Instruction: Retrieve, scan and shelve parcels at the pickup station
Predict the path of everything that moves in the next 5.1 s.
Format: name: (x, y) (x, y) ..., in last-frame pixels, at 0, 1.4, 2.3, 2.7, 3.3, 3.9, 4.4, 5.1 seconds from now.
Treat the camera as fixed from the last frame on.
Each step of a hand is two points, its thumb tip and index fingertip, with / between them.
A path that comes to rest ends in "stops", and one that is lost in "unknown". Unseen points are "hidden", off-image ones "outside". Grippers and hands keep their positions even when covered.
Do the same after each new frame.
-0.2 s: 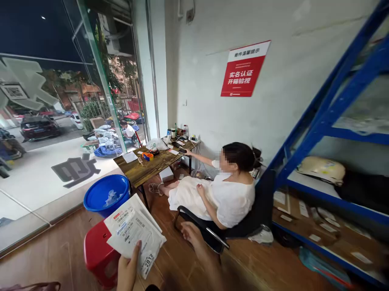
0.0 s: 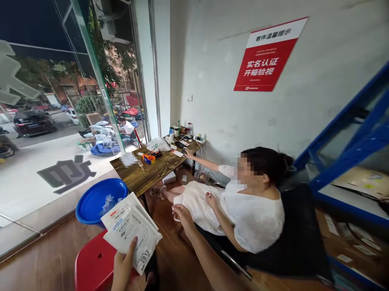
white mailer with blue logo, labelled 2012: (137, 240) hidden (162, 161) (161, 160) (161, 158) (158, 160) stops
white mailer with red logo, labelled 2009: (125, 221) hidden (158, 159) (158, 161) (161, 158) (157, 161) stops
smartphone with lit screen: (178, 154) (172, 155) (167, 151) (167, 154) (170, 153) (164, 152) stops
right hand: (174, 207)/(173, 209) (173, 159)/(173, 155) (166, 149)/(167, 152) (168, 149)/(166, 155) (172, 147)/(168, 153) (166, 147)/(163, 153) stops

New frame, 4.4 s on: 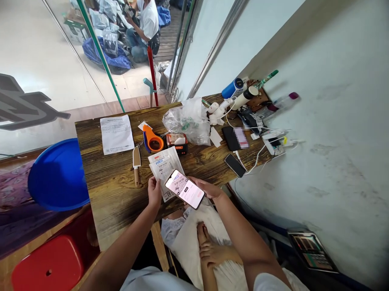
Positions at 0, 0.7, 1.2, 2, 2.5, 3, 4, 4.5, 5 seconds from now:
white mailer with blue logo, labelled 2012: (165, 179) (163, 179) (146, 201) (150, 205) stops
smartphone with lit screen: (185, 189) (186, 188) (181, 179) (180, 179) (182, 175) (187, 173) (193, 170) stops
left hand: (160, 178)/(158, 178) (156, 179)/(156, 180) (135, 200)/(134, 200) (138, 201)/(138, 202) (139, 201)/(139, 201) (143, 201)/(141, 199) stops
right hand: (197, 183)/(182, 181) (198, 182)/(183, 180) (188, 174)/(177, 171) (187, 174)/(176, 171) (190, 169)/(179, 168) unknown

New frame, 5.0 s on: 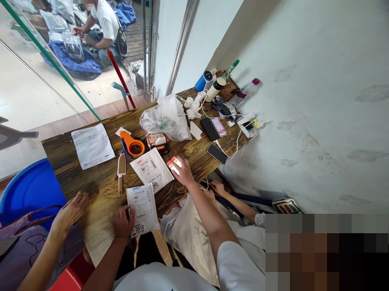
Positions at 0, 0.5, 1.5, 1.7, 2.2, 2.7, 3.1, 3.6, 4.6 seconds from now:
right hand: (173, 170)/(171, 162) (178, 175)/(187, 163) (185, 178)/(186, 172) (185, 176)/(186, 170) (186, 176)/(186, 171) (187, 176)/(187, 172) (181, 164)/(184, 156) (190, 165)/(192, 155) (174, 164)/(177, 155)

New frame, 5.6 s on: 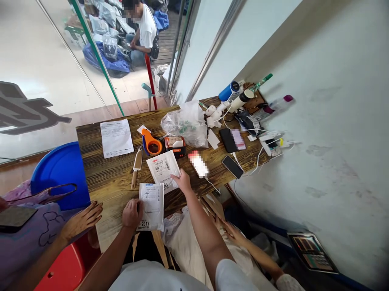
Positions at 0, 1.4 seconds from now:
white mailer with blue logo, labelled 2012: (151, 207) (48, 275)
white mailer with red logo, labelled 2009: (164, 171) (112, 271)
left hand: (141, 203)/(141, 204) (6, 281)/(37, 260)
right hand: (172, 174)/(177, 171) (113, 287)/(138, 246)

